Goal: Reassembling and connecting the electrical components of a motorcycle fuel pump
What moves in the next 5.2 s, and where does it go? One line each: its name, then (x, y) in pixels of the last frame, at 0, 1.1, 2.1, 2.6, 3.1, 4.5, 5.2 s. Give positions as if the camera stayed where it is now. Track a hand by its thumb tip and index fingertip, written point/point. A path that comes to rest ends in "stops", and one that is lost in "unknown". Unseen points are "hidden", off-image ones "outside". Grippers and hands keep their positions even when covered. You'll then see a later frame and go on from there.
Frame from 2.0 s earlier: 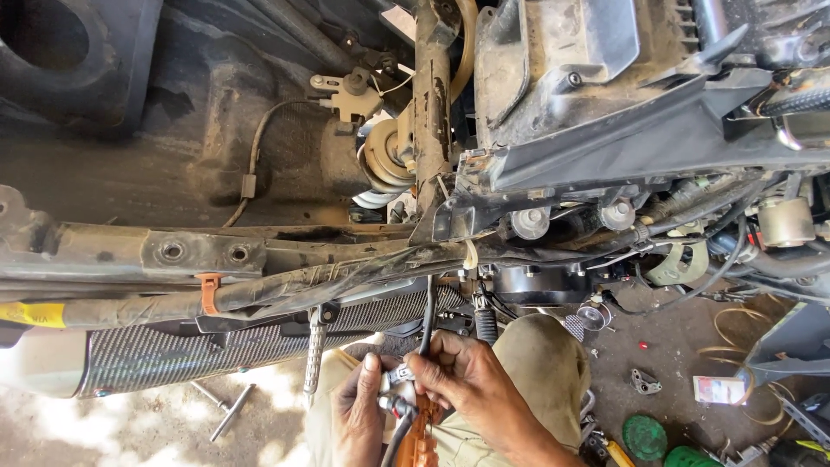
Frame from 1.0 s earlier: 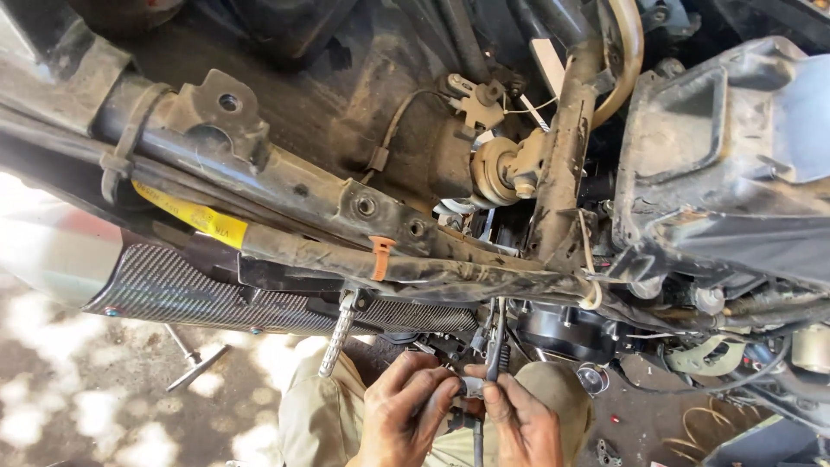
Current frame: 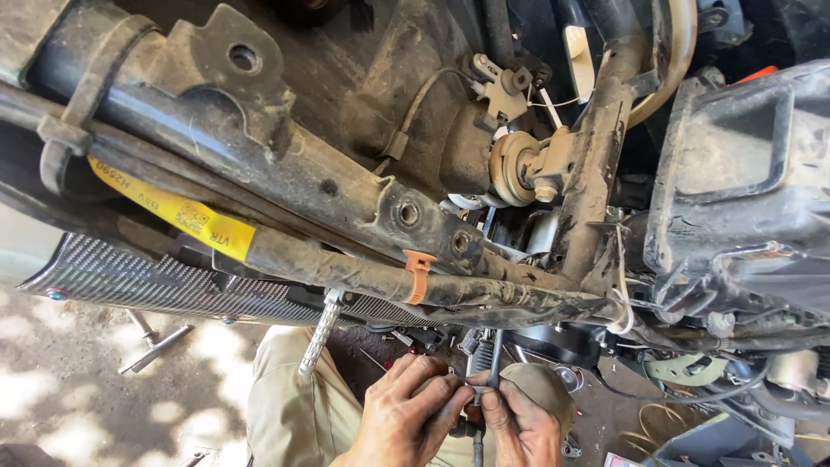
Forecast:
orange and white fuel pump assembly: (456, 415) (451, 420) (426, 429) (415, 439) (420, 461) outside (400, 464)
gray wiring connector on black cable: (477, 393) (472, 398) (458, 402) (471, 401) (475, 393) (494, 388) (493, 402)
black wiring connector on cable: (468, 348) (468, 348) (468, 348) (468, 348) (468, 348) (485, 353) (496, 362)
long gray rubber fuel hose: (477, 450) (472, 452) outside outside outside hidden hidden
left hand: (467, 392)/(461, 389) (467, 394)/(462, 389) (436, 384)/(444, 386) (341, 368)/(417, 392) (359, 404)/(447, 364) outside/(421, 459) outside/(390, 412)
right hand: (487, 391)/(466, 387) (480, 400)/(464, 383) (472, 402)/(454, 393) (487, 410)/(465, 387) (495, 400)/(469, 379) (494, 351)/(473, 330) (504, 351)/(484, 341)

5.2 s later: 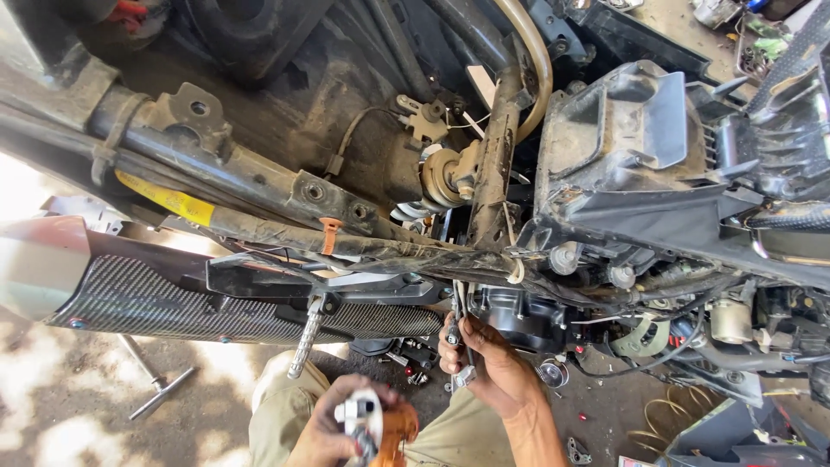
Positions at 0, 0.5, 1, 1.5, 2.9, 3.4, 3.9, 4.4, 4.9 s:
orange and white fuel pump assembly: (376, 428) (398, 382) (396, 385) (404, 411) (426, 391) (422, 387) (421, 385) (416, 405) (391, 403)
gray wiring connector on black cable: (462, 377) (435, 374) (413, 360) hidden (452, 379) (452, 379) (467, 369) (488, 356) (418, 369)
black wiring connector on cable: (454, 336) (436, 331) (409, 326) (416, 334) (426, 335) (425, 332) (422, 333) (420, 338) (414, 329)
long gray rubber fuel hose: hidden (397, 415) (323, 391) (627, 368) (646, 405) (661, 399) outside outside (710, 444)
left hand: (358, 448)/(365, 387) (396, 388)/(395, 338) (384, 370)/(391, 332) (411, 396)/(393, 351) (432, 374)/(415, 326) (431, 371)/(420, 314) (423, 379)/(414, 320) (417, 405)/(407, 332) (409, 430)/(388, 336)
right hand: (462, 328)/(447, 323) (445, 335)/(439, 317) (423, 328)/(419, 306) (430, 314)/(428, 306) (436, 328)/(434, 325) (429, 326)/(426, 319) (469, 356)/(467, 350) (497, 364)/(475, 344) (432, 381)/(409, 355)

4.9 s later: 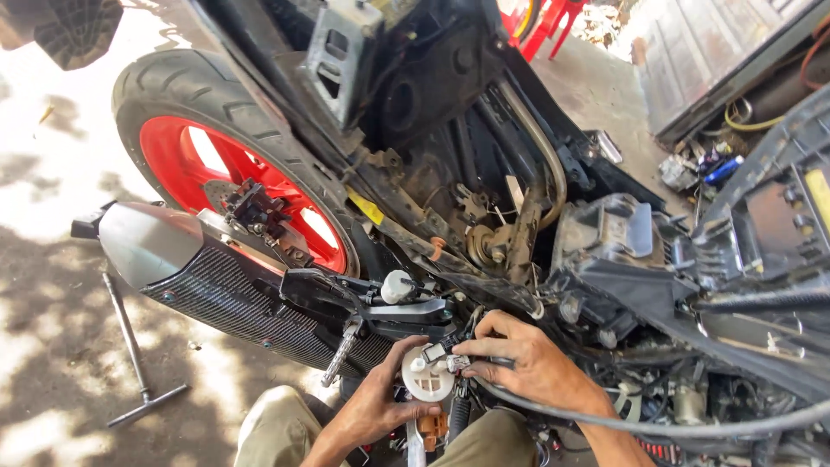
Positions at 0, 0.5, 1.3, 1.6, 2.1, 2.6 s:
orange and white fuel pump assembly: (428, 392) (426, 366) (428, 356) (431, 355) (440, 363) (441, 362)
gray wiring connector on black cable: (456, 363) (454, 346) (449, 355) (445, 350) (463, 362) (534, 407)
black wiring connector on cable: (450, 341) (449, 328) (454, 327) (452, 332) (465, 332) (461, 332)
long gray rubber fuel hose: (661, 429) (527, 394) hidden hidden hidden (636, 372)
left hand: (442, 413)/(431, 341) (441, 398)/(433, 319) (439, 378)/(440, 323) (445, 379)/(440, 320) (457, 380)/(449, 326) (450, 381)/(439, 326)
right hand: (466, 374)/(452, 351) (465, 360)/(444, 332) (453, 367)/(446, 342) (450, 359)/(447, 336) (478, 368)/(470, 349) (522, 446)/(517, 416)

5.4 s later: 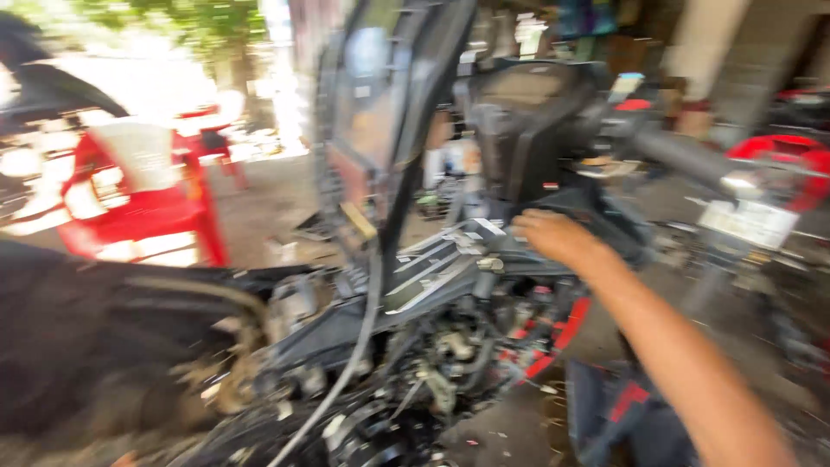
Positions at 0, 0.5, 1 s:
right hand: (527, 245)/(515, 239) (500, 243)/(492, 235) (518, 232)/(512, 229)

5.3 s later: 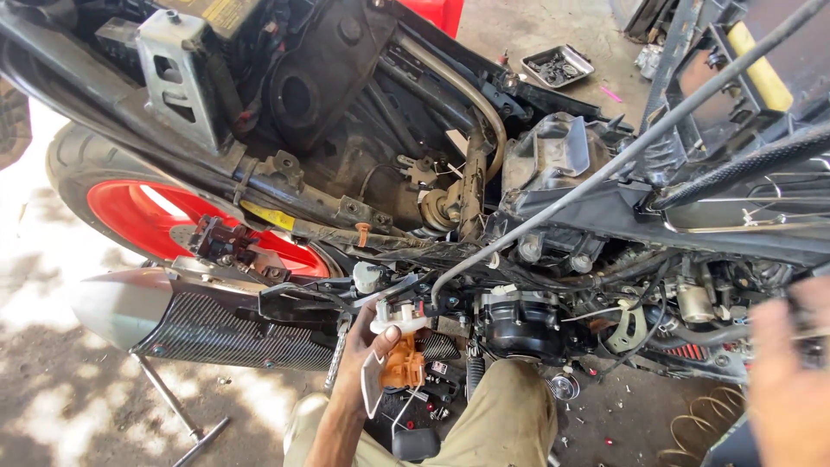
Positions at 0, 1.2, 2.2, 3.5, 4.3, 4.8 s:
orange and white fuel pump assembly: (398, 350) (437, 359) (455, 343) (455, 366) (454, 367) (427, 352)
black wiring connector on cable: hidden (415, 310) hidden (450, 310) (446, 312) hidden
long gray rubber fuel hose: (622, 158) (611, 197) (557, 241) (624, 208) (644, 204) (560, 237)
left hand: (394, 331)/(388, 296) (396, 331)/(409, 301) (414, 370)/(427, 355) (413, 366)/(407, 350) (416, 374)/(411, 355) (408, 366)/(411, 345)

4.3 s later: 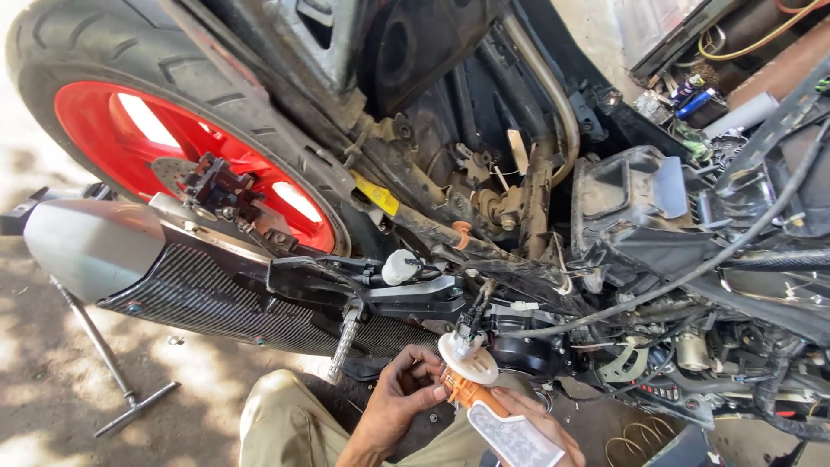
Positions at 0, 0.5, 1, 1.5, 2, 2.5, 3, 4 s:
orange and white fuel pump assembly: (471, 383) (469, 373) (462, 364) (456, 361) (447, 384) (433, 381) (434, 376) (444, 366)
black wiring connector on cable: (469, 323) hidden hidden hidden hidden (434, 328) (438, 325) (449, 330)
long gray rubber fuel hose: (713, 263) (659, 287) (702, 266) (718, 250) (722, 281) (683, 303) (670, 313) (707, 274)
left hand: (446, 391)/(437, 367) (445, 384)/(444, 359) (439, 377)/(432, 350) (406, 349)/(429, 335) (445, 380)/(442, 324) (452, 386)/(432, 321) (455, 384)/(433, 316) (452, 373)/(447, 319)
right hand: (497, 399)/(487, 390) (492, 426)/(505, 384) (483, 417)/(503, 381) (473, 410)/(484, 374) (458, 454)/(459, 399) (489, 415)/(487, 389) (492, 383)/(492, 369) (451, 362)/(449, 347)

